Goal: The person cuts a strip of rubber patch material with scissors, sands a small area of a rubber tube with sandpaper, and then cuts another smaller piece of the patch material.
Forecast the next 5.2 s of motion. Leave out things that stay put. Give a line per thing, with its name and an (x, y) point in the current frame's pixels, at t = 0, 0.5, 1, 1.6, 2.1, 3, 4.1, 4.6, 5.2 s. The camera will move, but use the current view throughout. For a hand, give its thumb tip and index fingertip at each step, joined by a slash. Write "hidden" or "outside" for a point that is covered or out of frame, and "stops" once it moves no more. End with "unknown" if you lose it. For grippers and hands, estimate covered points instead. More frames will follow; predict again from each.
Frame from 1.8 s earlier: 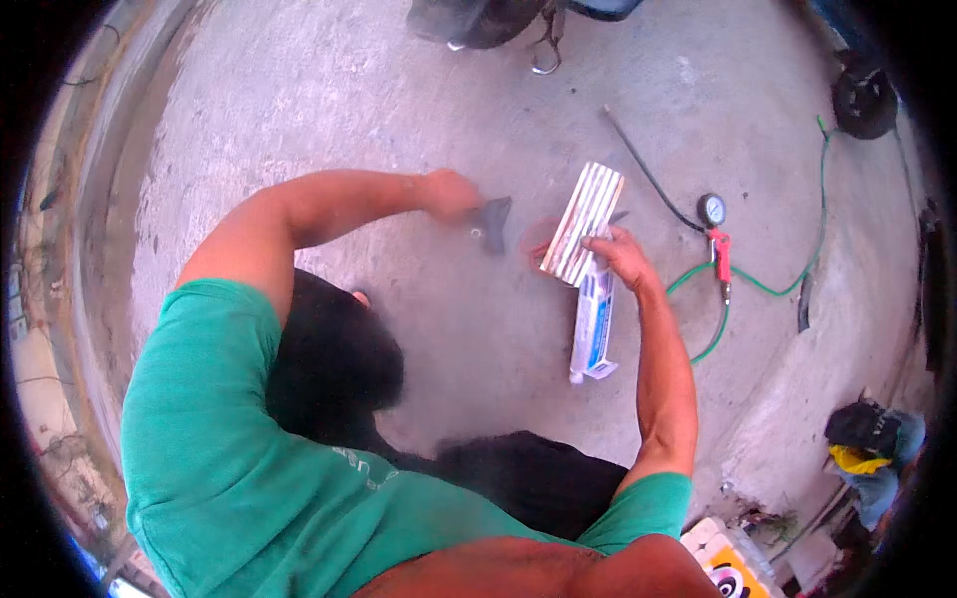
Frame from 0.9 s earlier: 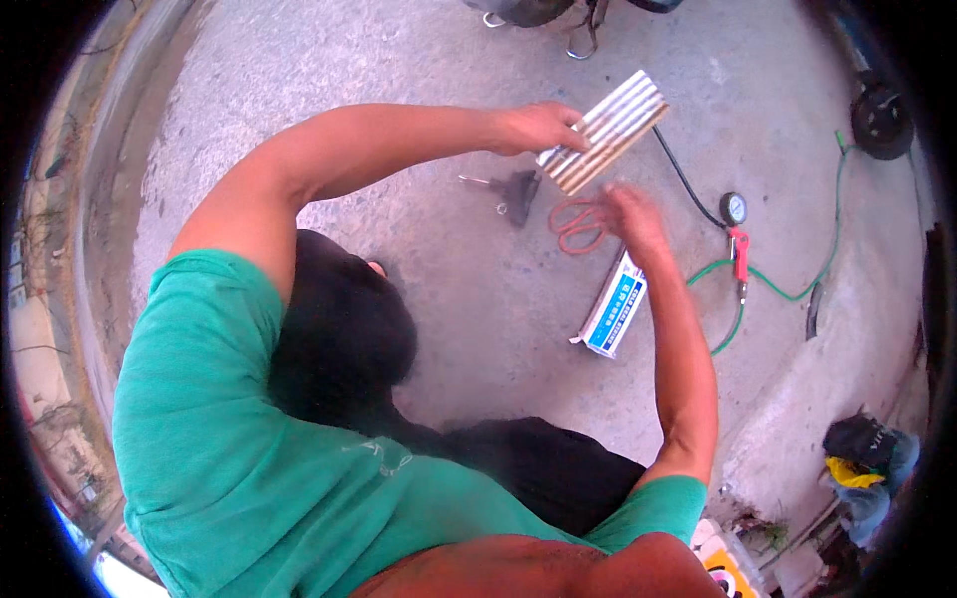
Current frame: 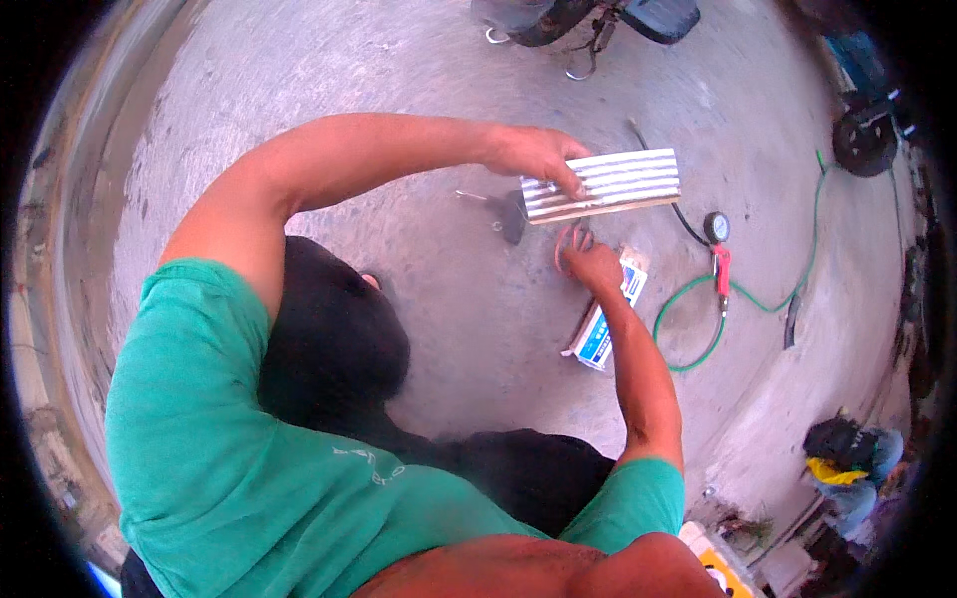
sheet of brown rubber tire patch strips: (601, 184) (596, 165) (618, 155) (622, 174) (624, 173) (626, 175) (629, 175) (628, 176) (625, 182)
red-handled scissors: (577, 242) (602, 258) (610, 271) (621, 242) stops
left hand: (581, 199)/(591, 183) (581, 175)/(587, 157) (607, 165)/(605, 150) (609, 183)/(606, 170) (611, 183)/(609, 168) (625, 179)/(616, 174) (621, 184)/(619, 177) (621, 184)/(617, 176) (620, 195)/(614, 187)
right hand: (566, 247)/(584, 258) (596, 300)/(592, 266) (589, 301)/(605, 246) (607, 252)/(610, 226) (613, 248)/(615, 222) (620, 245)/(617, 230) (611, 249)/(616, 219) (613, 249)/(616, 223) (614, 248)/(616, 258)

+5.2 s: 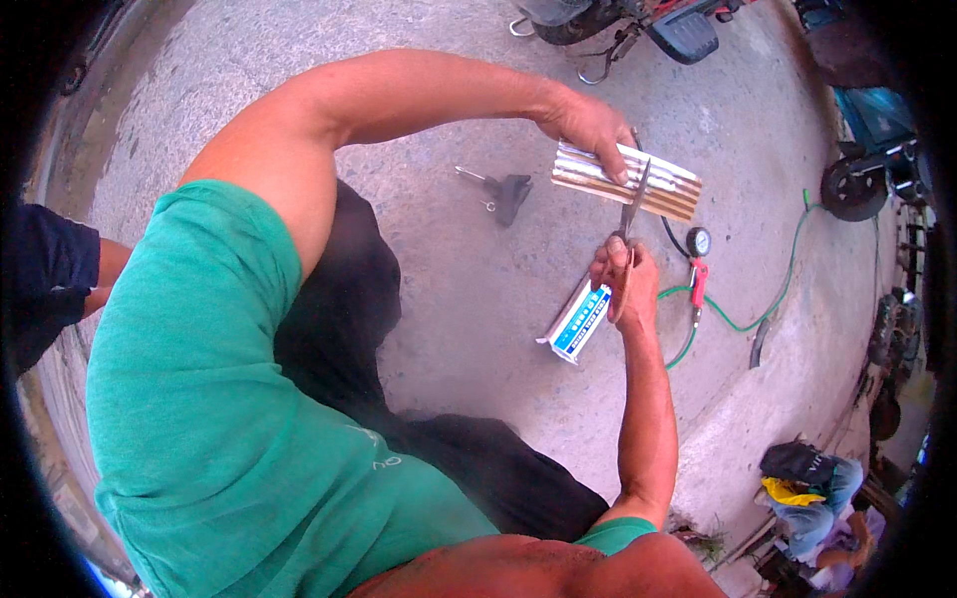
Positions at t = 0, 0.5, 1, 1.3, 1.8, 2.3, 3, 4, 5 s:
sheet of brown rubber tire patch strips: (628, 178) (621, 181) (609, 194) (610, 196) (617, 194) (620, 193) (619, 198) stops
red-handled scissors: (627, 223) (623, 227) (612, 236) (613, 236) (620, 235) (622, 234) (618, 237) stops
left hand: (622, 188)/(616, 182) (611, 196)/(605, 190) (601, 208)/(596, 201) (602, 211)/(596, 203) (608, 211)/(602, 203) (612, 207)/(606, 201) (614, 216)/(613, 214) (618, 213)/(611, 209) (610, 219)/(603, 217)
right hand: (608, 238)/(606, 251) (611, 238)/(598, 253) (603, 245)/(585, 248) (602, 246)/(583, 256) (603, 245)/(597, 269) (606, 243)/(598, 267) (594, 248)/(599, 251) stops

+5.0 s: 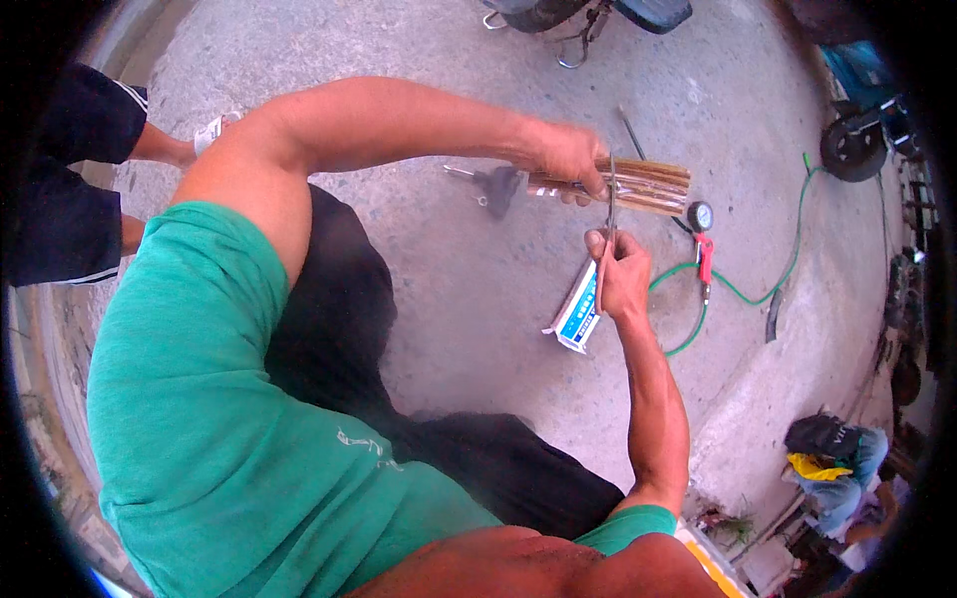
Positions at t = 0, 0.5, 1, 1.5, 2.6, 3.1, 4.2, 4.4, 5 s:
sheet of brown rubber tire patch strips: (610, 182) (609, 186) (609, 187) (608, 187) (625, 187) (635, 183) (645, 147) (642, 149) (642, 163)
red-handled scissors: (612, 221) (610, 217) (608, 222) (607, 223) (623, 225) (631, 223) stops
left hand: (598, 199)/(593, 197) (600, 205)/(598, 201) (600, 205)/(595, 204) (597, 207)/(594, 206) (612, 206)/(608, 206) (617, 201)/(608, 202) (634, 170)/(622, 171) (630, 172)/(619, 173) (629, 182)/(616, 181)
right hand: (588, 235)/(594, 239) (589, 230)/(597, 233) (585, 237)/(592, 245) (586, 233)/(597, 243) (591, 246)/(620, 240) (597, 241)/(625, 243) (611, 245)/(624, 242) (613, 242)/(625, 247) (609, 239)/(629, 260)

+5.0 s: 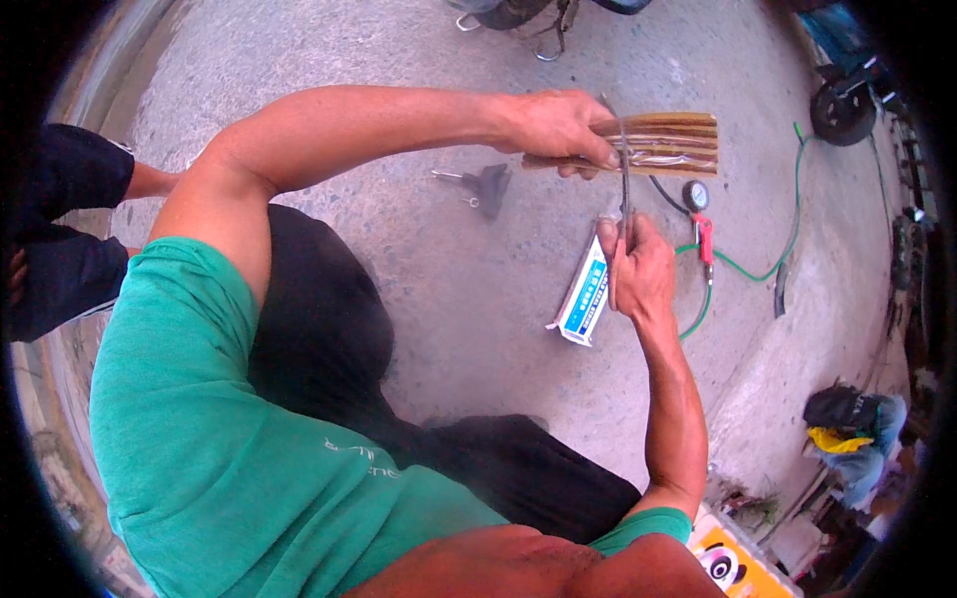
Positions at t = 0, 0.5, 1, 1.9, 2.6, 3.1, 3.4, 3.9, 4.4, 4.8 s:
sheet of brown rubber tire patch strips: (624, 145) (612, 152) (614, 163) (610, 175) (606, 184) (610, 183) (655, 149) (663, 118) (657, 128) (629, 131)
red-handled scissors: (625, 205) (616, 207) (617, 212) (609, 219) (607, 218) (607, 214) (646, 190) (640, 160) (621, 165) (599, 167)
left hand: (612, 166)/(599, 167) (607, 173)/(595, 176) (607, 184)/(592, 187) (602, 195)/(589, 196) (592, 206)/(588, 205) (606, 200)/(592, 198) (618, 87)/(608, 82) (594, 204)/(617, 146) (600, 204)/(619, 165) (589, 222)/(600, 190)
right hand: (600, 227)/(623, 246) (595, 229)/(615, 247) (591, 229)/(610, 247) (587, 234)/(606, 248) (579, 234)/(601, 239) (578, 229)/(593, 244) (616, 188)/(619, 204) (604, 154)/(606, 162) (595, 169)/(581, 166) (582, 197)/(578, 190)

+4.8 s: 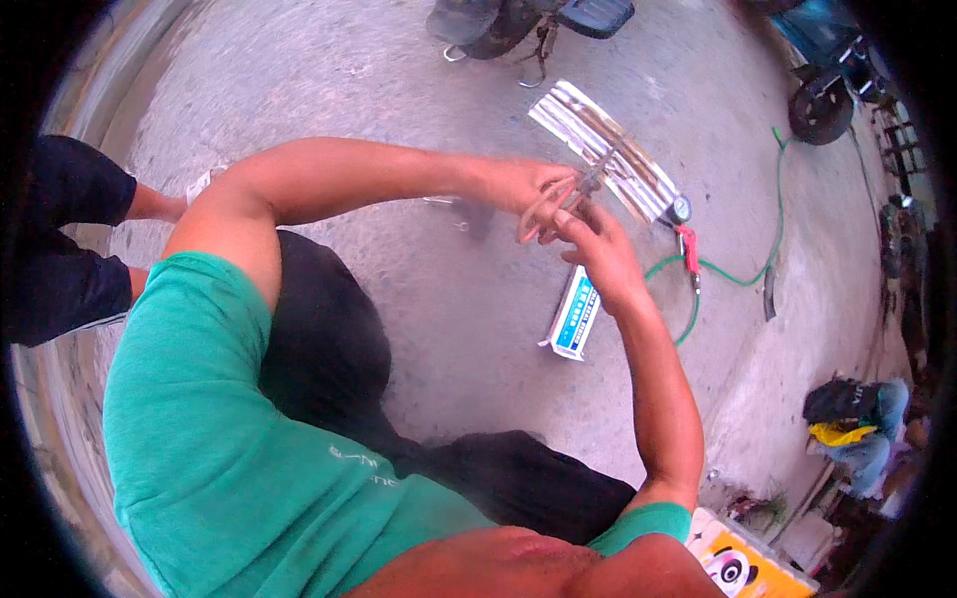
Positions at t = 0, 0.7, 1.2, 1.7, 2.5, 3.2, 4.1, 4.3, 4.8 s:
sheet of brown rubber tire patch strips: (609, 149) (609, 201) (610, 196) (622, 192) (624, 199) (613, 199) (642, 200) (641, 201) (627, 228)
red-handled scissors: (582, 185) (575, 220) (567, 214) (569, 199) (571, 204) (564, 209) (489, 272) (473, 282) (473, 282)
left hand: (574, 236)/(585, 207) (549, 250)/(557, 234) (533, 239)/(561, 227) (551, 210)/(573, 195) (554, 213)/(560, 198) (549, 221)/(570, 208) (468, 285)/(467, 273) (531, 228)/(535, 217) (595, 211)/(608, 197)
right hand: (567, 213)/(564, 208) (609, 230)/(602, 225) (605, 227)/(599, 224) (610, 228)/(602, 211) (600, 221)/(598, 211) (597, 223)/(595, 213) (621, 205)/(616, 198) (623, 211)/(616, 208) (629, 217)/(603, 226)

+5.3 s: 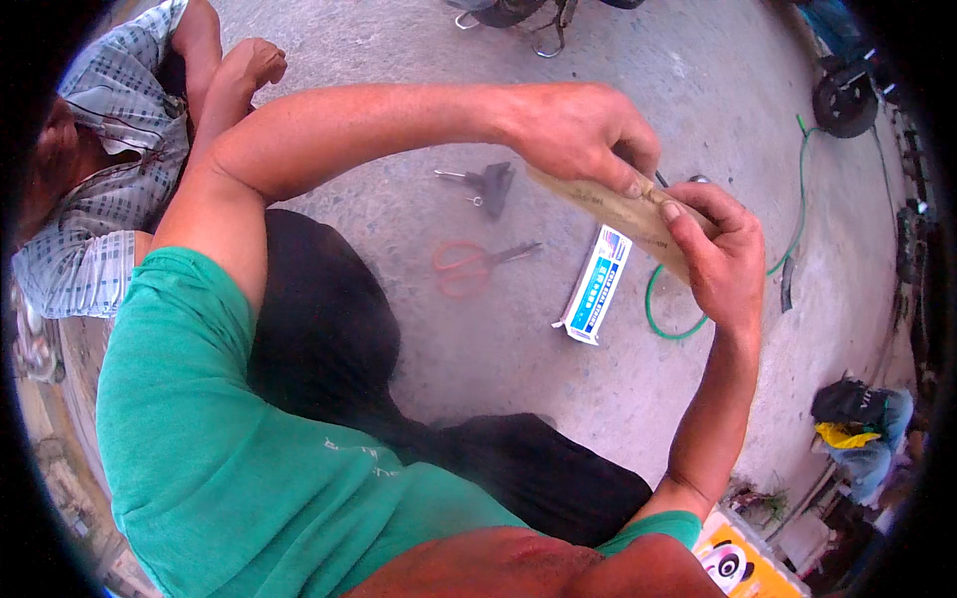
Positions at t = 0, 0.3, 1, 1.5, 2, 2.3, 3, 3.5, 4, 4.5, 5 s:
sheet of brown rubber tire patch strips: (628, 214) (633, 224) (666, 185) (617, 172) (593, 119) (586, 111) (586, 104) (587, 109) (591, 116) (578, 136) (587, 157)
red-handled scissors: (486, 262) (486, 262) (486, 262) (486, 262) (486, 262) (481, 259) (502, 266) (551, 276) (522, 287) (589, 228) (609, 207)
left hand: (628, 191)/(625, 176) (632, 195)/(635, 178) (615, 171)/(632, 147) (605, 199)/(609, 173) (589, 149)/(592, 138) (584, 139)/(587, 132) (589, 123)/(589, 117) (582, 137)/(586, 139) (586, 141)/(584, 139) (576, 162)/(573, 158) (591, 183)/(591, 186)
right hand: (668, 210)/(662, 203) (676, 208)/(665, 207) (686, 210)/(690, 192) (679, 206)/(682, 197) (524, 263)/(535, 264) (463, 268)/(479, 273) (504, 280)/(523, 284) (560, 282)/(567, 285) (520, 294)/(519, 297) (589, 247)/(582, 251) (642, 206)/(594, 196)

